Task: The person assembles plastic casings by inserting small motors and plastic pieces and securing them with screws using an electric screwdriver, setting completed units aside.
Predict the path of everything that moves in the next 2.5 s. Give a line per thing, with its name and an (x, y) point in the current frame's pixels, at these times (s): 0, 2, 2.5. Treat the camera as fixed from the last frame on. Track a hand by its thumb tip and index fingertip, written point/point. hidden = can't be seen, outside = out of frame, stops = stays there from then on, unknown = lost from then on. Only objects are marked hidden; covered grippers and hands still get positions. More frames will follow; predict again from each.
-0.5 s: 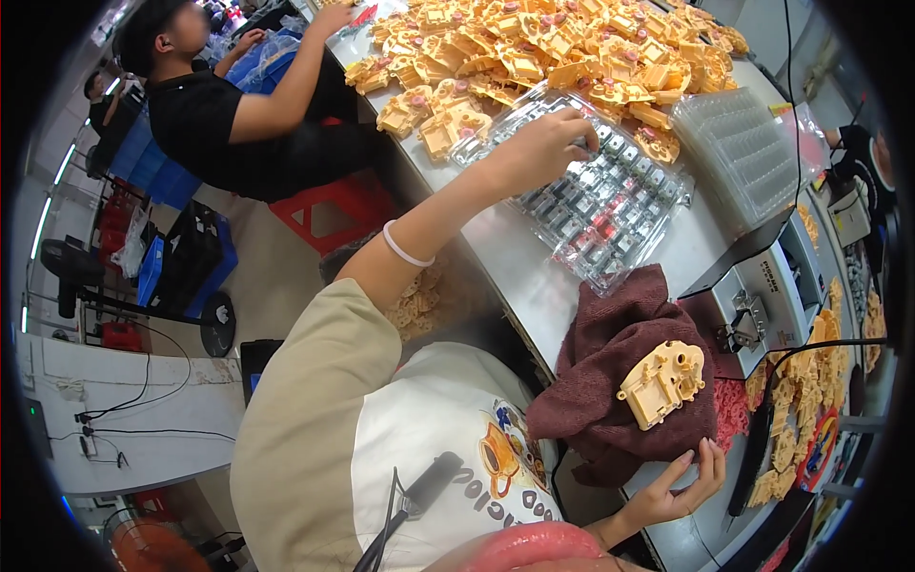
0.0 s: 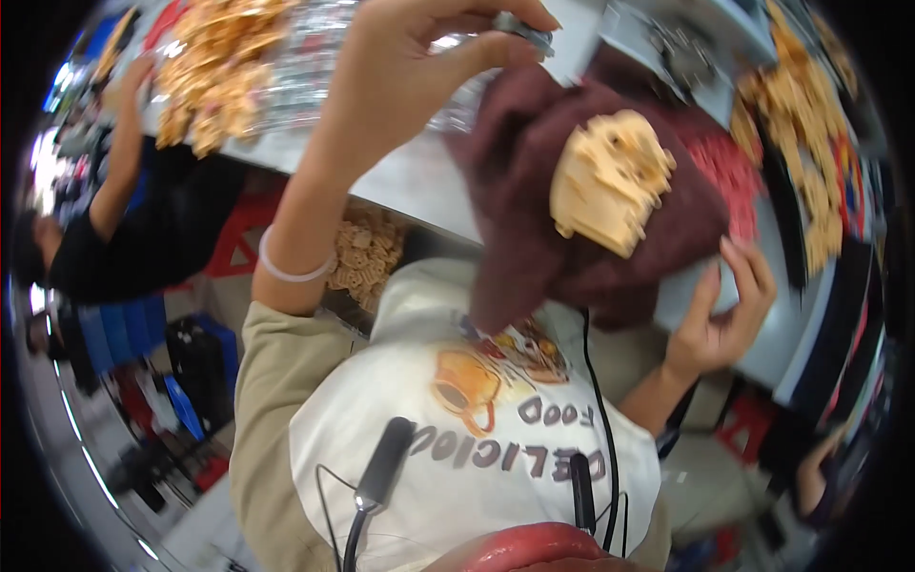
left hand: (519, 48)/(531, 12) (645, 195)/(686, 185) (688, 205)/(707, 199)
right hand: (714, 261)/(726, 239) (750, 185)/(758, 179) (775, 183)/(776, 184)

